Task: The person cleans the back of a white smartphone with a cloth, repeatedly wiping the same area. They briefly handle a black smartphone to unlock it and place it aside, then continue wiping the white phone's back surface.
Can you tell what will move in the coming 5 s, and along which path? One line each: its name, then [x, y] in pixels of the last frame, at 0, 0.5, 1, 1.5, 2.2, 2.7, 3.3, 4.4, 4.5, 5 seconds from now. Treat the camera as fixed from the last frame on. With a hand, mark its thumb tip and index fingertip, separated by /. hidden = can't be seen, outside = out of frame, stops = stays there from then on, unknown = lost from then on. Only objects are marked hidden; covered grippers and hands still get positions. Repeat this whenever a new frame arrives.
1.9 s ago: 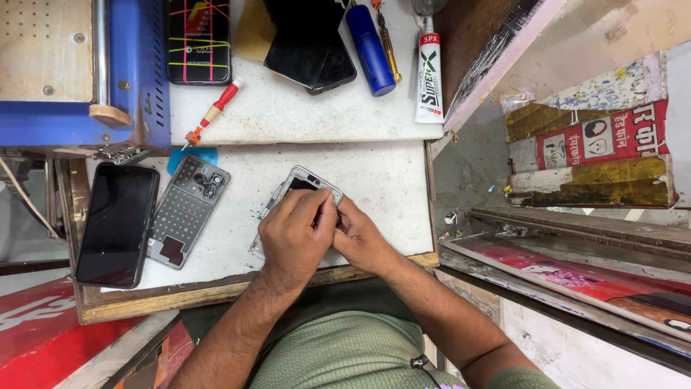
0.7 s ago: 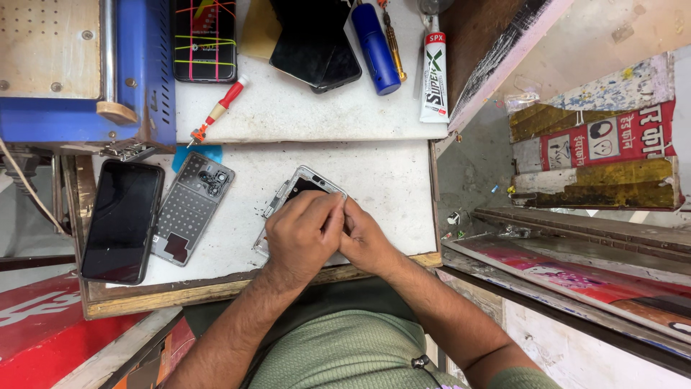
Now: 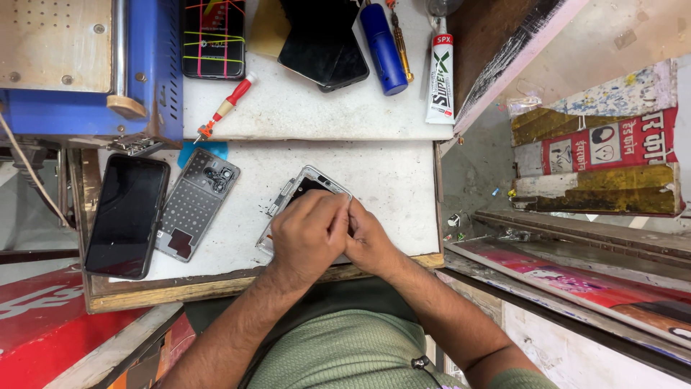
white smartphone frame with black patch: [303, 215] [303, 216] [306, 214] [307, 215] [306, 215] [307, 213] [306, 214] [327, 236] [333, 237] [322, 225]
left hand: [342, 204]/[341, 198] [335, 198]/[333, 193] [336, 199]/[336, 193] [340, 202]/[340, 197] [337, 198]/[337, 193] [340, 198]/[340, 195] [336, 198]/[337, 193] [237, 215]/[229, 216] [235, 216]/[225, 219] [319, 205]/[319, 192]
right hand: [328, 228]/[327, 207] [329, 229]/[324, 198] [332, 229]/[328, 201] [332, 231]/[330, 209] [333, 229]/[330, 200] [335, 228]/[330, 205] [334, 229]/[330, 203] [350, 215]/[331, 194] [350, 215]/[332, 193] [338, 218]/[336, 187]

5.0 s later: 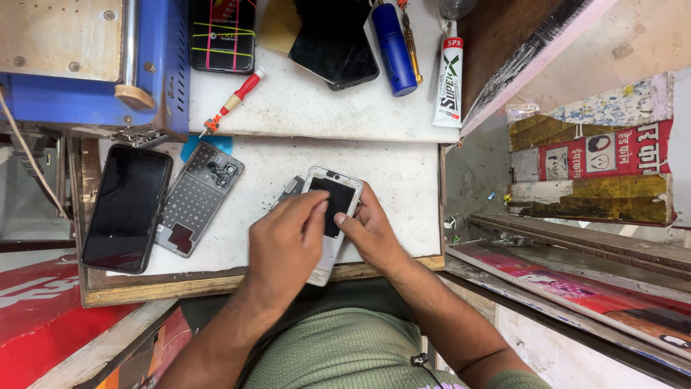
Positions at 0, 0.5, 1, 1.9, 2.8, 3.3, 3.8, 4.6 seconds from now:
white smartphone frame with black patch: [323, 224] [310, 213] [308, 213] [314, 219] [317, 212] [309, 210] stops
left hand: [322, 204]/[323, 191] [341, 193]/[337, 184] [345, 199]/[344, 193] [332, 199]/[338, 189] [336, 207]/[335, 197] [345, 195]/[345, 190] stops
right hand: [339, 218]/[337, 186] [329, 219]/[334, 182] [324, 226]/[336, 182] [329, 223]/[330, 175] [335, 221]/[340, 177] [331, 222]/[338, 179] stops

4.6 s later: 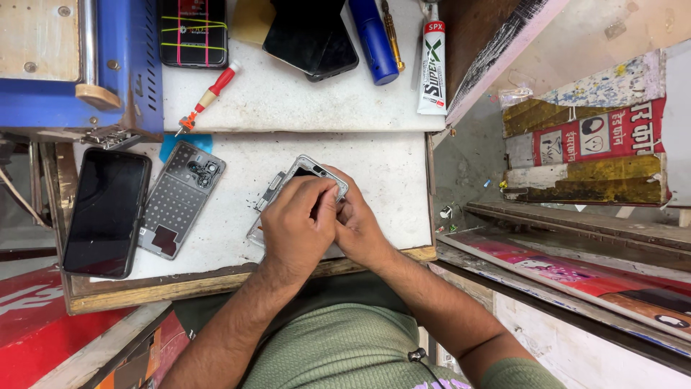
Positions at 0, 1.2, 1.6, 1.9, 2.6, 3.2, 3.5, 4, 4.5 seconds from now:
white smartphone frame with black patch: [297, 205] [297, 207] [316, 230] [324, 235] [319, 261] [331, 258] [328, 258] [333, 255] [315, 204]
left hand: [333, 189]/[330, 182] [335, 196]/[339, 192] [248, 209]/[238, 208] [253, 222]/[251, 206] [323, 170]/[317, 167] [312, 195]/[305, 189] [306, 199]/[300, 196] [273, 193]/[273, 188] [257, 208]/[258, 199]
right hand: [319, 214]/[324, 170] [321, 215]/[325, 164] [338, 217]/[328, 173] [338, 212]/[321, 182] [325, 238]/[307, 220] [329, 232]/[307, 223] [329, 233]/[307, 217] [333, 227]/[309, 216] [385, 172]/[328, 174]

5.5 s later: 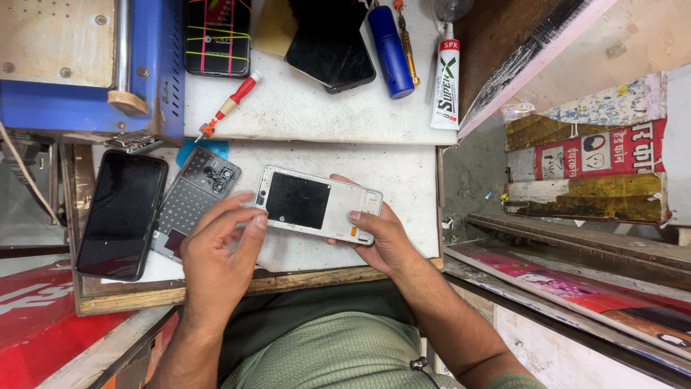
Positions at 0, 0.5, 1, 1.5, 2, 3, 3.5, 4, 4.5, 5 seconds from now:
white smartphone frame with black patch: [320, 205] [318, 206] [316, 203] [321, 188] [321, 192] [313, 206] [314, 206] [305, 200] stops
left hand: [262, 220]/[261, 210] [267, 176]/[259, 167] [299, 180]/[295, 173] [361, 214]/[361, 208] [302, 170]/[300, 170] [241, 208]/[237, 203] [233, 216]/[225, 209] [356, 211]/[353, 202] [357, 215]/[353, 208] [351, 207]/[347, 203]
right hand: [351, 218]/[336, 183] [345, 221]/[333, 185] [337, 224]/[332, 185] [344, 211]/[342, 173] [338, 220]/[339, 180] [348, 220]/[334, 180] [345, 220]/[334, 181] [327, 227]/[325, 185] stops

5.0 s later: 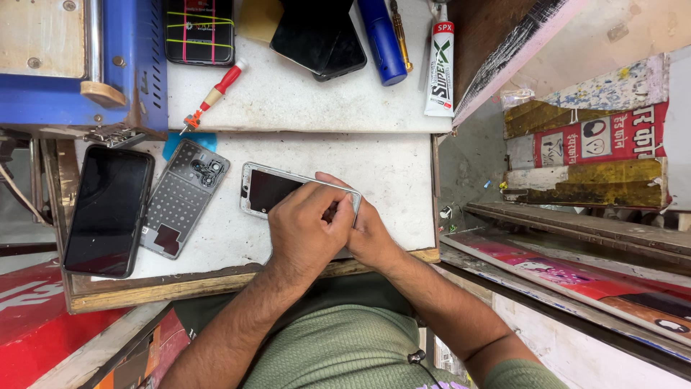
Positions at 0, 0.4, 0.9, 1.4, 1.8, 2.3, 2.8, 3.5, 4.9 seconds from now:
white smartphone frame with black patch: [300, 197] [300, 193] [297, 193] [300, 190] [299, 192] [302, 188] [300, 211] [299, 229] [315, 228]
left hand: [346, 198]/[342, 195] [333, 194]/[328, 198] [333, 194]/[329, 192] [355, 201]/[350, 199] [300, 178]/[295, 179] [358, 199]/[353, 196] [223, 210]/[214, 211] [270, 208]/[266, 204] [275, 197]/[265, 191]
right hand: [324, 219]/[321, 176] [325, 217]/[322, 175] [321, 218]/[320, 174] [323, 216]/[323, 172] [326, 218]/[322, 174] [325, 210]/[322, 170] [340, 220]/[318, 176] [338, 230]/[313, 181] [339, 215]/[326, 195]

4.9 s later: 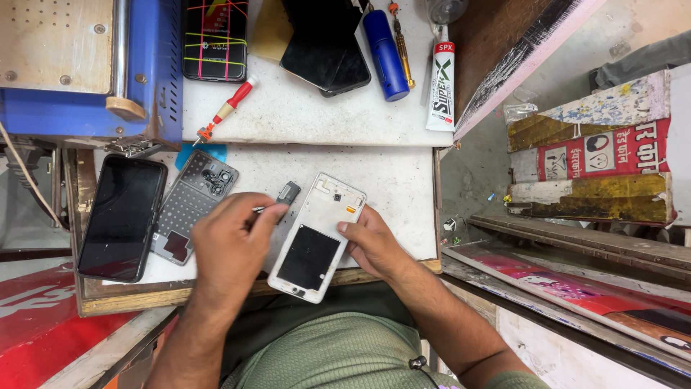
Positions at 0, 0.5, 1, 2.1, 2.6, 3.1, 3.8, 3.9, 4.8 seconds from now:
white smartphone frame with black patch: [318, 238] [315, 229] [308, 226] [308, 224] [306, 219] [306, 221] [307, 222] [307, 224] [319, 222]
left hand: [281, 207]/[271, 201] [311, 186]/[311, 178] [315, 177]/[310, 172] [317, 180]/[312, 175] [328, 182]/[325, 176] [356, 212]/[356, 203] [346, 208]/[350, 202] [353, 214]/[355, 207] [237, 217]/[235, 202]
right hand: [342, 226]/[330, 206] [332, 225]/[321, 205] [326, 227]/[319, 201] [327, 230]/[322, 207] [325, 229]/[316, 212] [326, 232]/[325, 217] [325, 235]/[325, 213] [326, 235]/[323, 222] [344, 217]/[335, 196]

